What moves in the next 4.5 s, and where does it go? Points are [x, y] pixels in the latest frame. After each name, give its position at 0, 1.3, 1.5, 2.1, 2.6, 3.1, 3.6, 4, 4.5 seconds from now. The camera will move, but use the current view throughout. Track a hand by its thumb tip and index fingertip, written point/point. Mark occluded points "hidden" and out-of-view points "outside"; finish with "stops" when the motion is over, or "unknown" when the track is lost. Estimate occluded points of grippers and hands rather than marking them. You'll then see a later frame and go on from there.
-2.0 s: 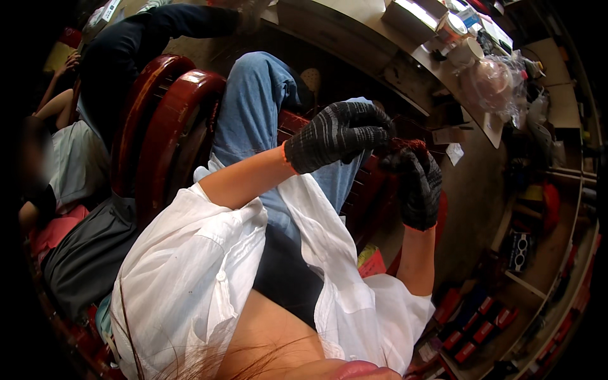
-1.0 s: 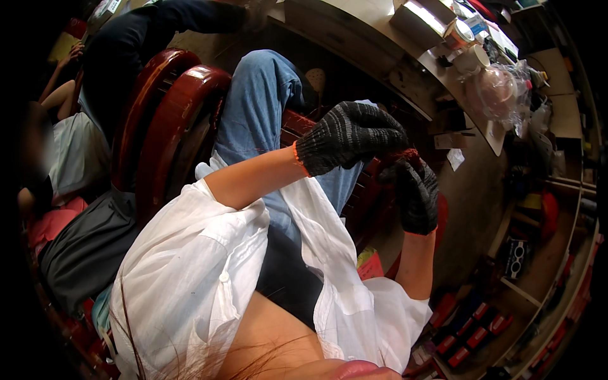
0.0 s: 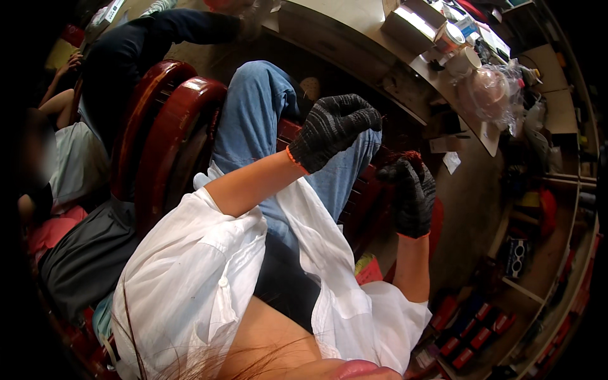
copper wire coil: [403, 159] [420, 159] [418, 159] [414, 160] [416, 165] [419, 173] [419, 176] [426, 180] [393, 142]
left hand: [375, 119]/[377, 122] [327, 114]/[336, 112] [324, 101]/[327, 83] [390, 154]/[393, 143] [389, 153]/[392, 145] [389, 150]/[390, 141] [393, 157]/[396, 150] [390, 156]/[391, 151] [357, 117]/[358, 109]
right hand: [403, 166]/[395, 162] [430, 165]/[421, 160] [426, 163]/[417, 160] [419, 166]/[409, 161] [402, 173]/[405, 162] [401, 168]/[419, 166] [394, 174]/[419, 172] [413, 175]/[434, 170] [369, 144]/[386, 136]

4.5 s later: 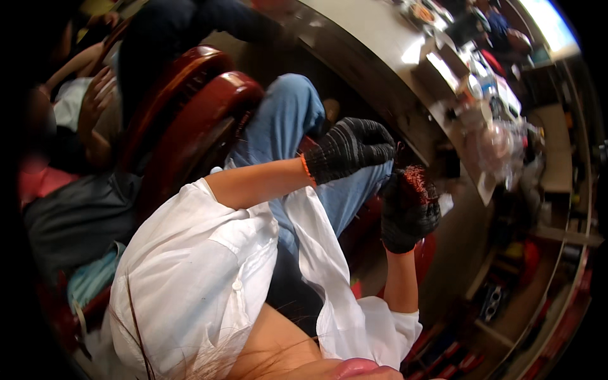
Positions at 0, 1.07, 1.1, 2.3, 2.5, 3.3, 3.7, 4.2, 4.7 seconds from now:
copper wire coil: [413, 182] [243, 55] [242, 54] [296, 86] [308, 83] [292, 80] [283, 88] [288, 77] [293, 82]
left hand: [390, 155]/[392, 149] [230, 73]/[235, 71] [229, 73]/[233, 70] [263, 88]/[270, 86] [258, 82]/[266, 81] [253, 80]/[265, 81] [248, 80]/[256, 72] [247, 80]/[252, 75] [248, 82]/[252, 77]
right hand: [393, 180]/[408, 177] [237, 74]/[231, 61] [235, 74]/[230, 61] [286, 99]/[295, 87] [292, 94]/[301, 84] [286, 93]/[287, 83] [294, 99]/[294, 93] [273, 88]/[281, 80] [279, 94]/[288, 87]

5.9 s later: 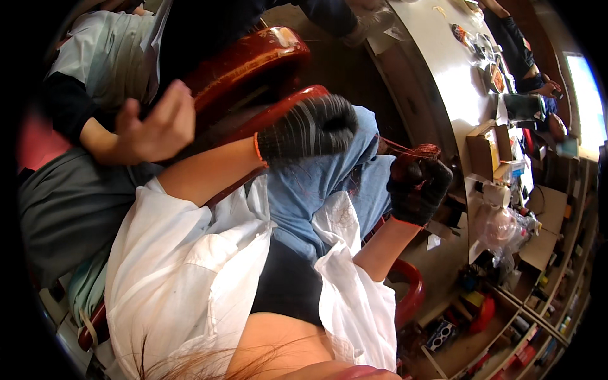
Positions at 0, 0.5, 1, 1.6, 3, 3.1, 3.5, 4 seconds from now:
copper wire coil: [417, 161] [404, 168] [387, 156] [392, 158] stops
left hand: [347, 141]/[355, 129] [350, 127]/[365, 106] [353, 143]/[362, 136] [358, 152]/[369, 139] [356, 148]/[365, 137] [355, 148]/[363, 139] [354, 157]/[363, 150] [352, 173]/[365, 165]
right hand: [415, 163]/[417, 164] [403, 174]/[398, 172] [388, 161]/[388, 154] [382, 162]/[383, 154] [384, 157]/[379, 155] [382, 157]/[377, 156] [412, 163]/[402, 160] [403, 159]/[392, 154]

